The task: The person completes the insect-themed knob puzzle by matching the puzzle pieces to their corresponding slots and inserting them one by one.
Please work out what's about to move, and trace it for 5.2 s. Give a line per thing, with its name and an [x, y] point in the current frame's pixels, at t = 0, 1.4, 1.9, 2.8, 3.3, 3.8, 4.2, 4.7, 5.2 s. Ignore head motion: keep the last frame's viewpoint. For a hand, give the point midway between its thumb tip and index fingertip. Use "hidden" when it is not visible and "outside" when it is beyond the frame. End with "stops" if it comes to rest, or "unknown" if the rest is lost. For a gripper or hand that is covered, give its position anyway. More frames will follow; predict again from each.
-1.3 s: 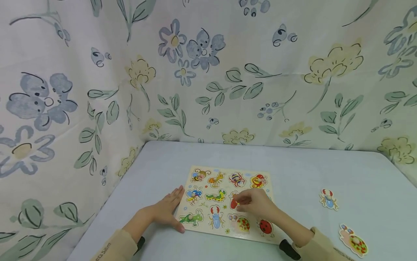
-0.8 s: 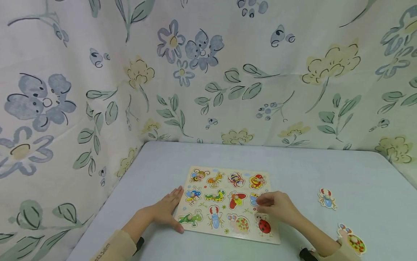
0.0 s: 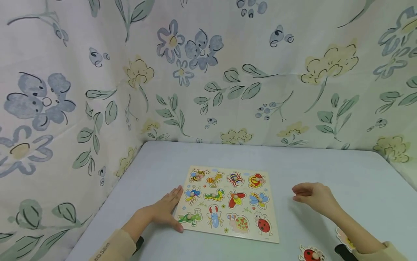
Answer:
blue stag beetle puzzle piece: [326, 199] [326, 199] [326, 198] [303, 201] [290, 206] [274, 208] [267, 210] [259, 215] [246, 218]
right hand: [294, 197] [322, 197] [324, 198] [300, 201] [287, 207] [271, 210] [262, 212] [254, 217] [242, 219]

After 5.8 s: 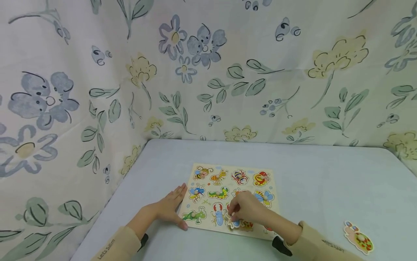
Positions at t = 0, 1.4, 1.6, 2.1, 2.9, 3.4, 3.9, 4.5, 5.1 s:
blue stag beetle puzzle piece: [235, 220] [219, 217] stops
right hand: [230, 220] [214, 219] [214, 219] [217, 217] [251, 216] [267, 218] [297, 221] [333, 223] unknown

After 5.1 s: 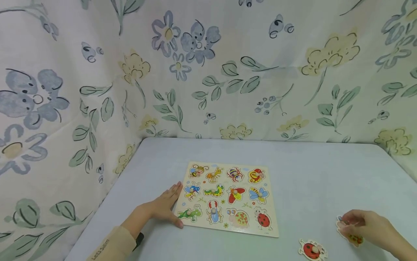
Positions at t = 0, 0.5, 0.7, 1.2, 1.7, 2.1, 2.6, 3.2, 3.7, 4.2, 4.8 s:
pink snail puzzle piece: [350, 233] [349, 232] [341, 229] [322, 223] [299, 221] [289, 222] [274, 219] [256, 218] [245, 218] [239, 218] [238, 218]

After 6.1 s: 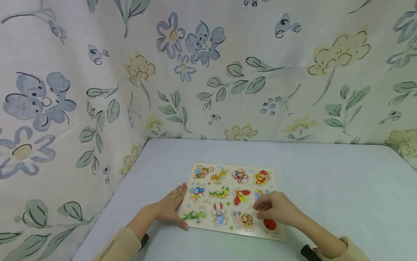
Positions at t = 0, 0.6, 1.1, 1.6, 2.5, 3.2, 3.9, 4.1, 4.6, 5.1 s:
red ladybug puzzle piece: [319, 254] [319, 254] [319, 254] [319, 254] [320, 255] [316, 250] [303, 239] [297, 236] [286, 226] [273, 222]
right hand: [255, 216] [280, 226] [297, 238] [308, 245] [321, 257] [315, 249] [301, 241] [295, 237] [282, 228] [270, 223]

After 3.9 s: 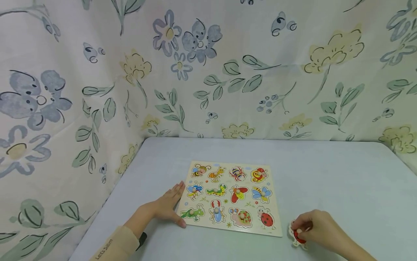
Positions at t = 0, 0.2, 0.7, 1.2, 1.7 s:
red ladybug puzzle piece: [299, 235] [294, 231] [283, 223] [270, 219] [267, 218]
right hand: [298, 236] [292, 233] [279, 224] [267, 220] [264, 221]

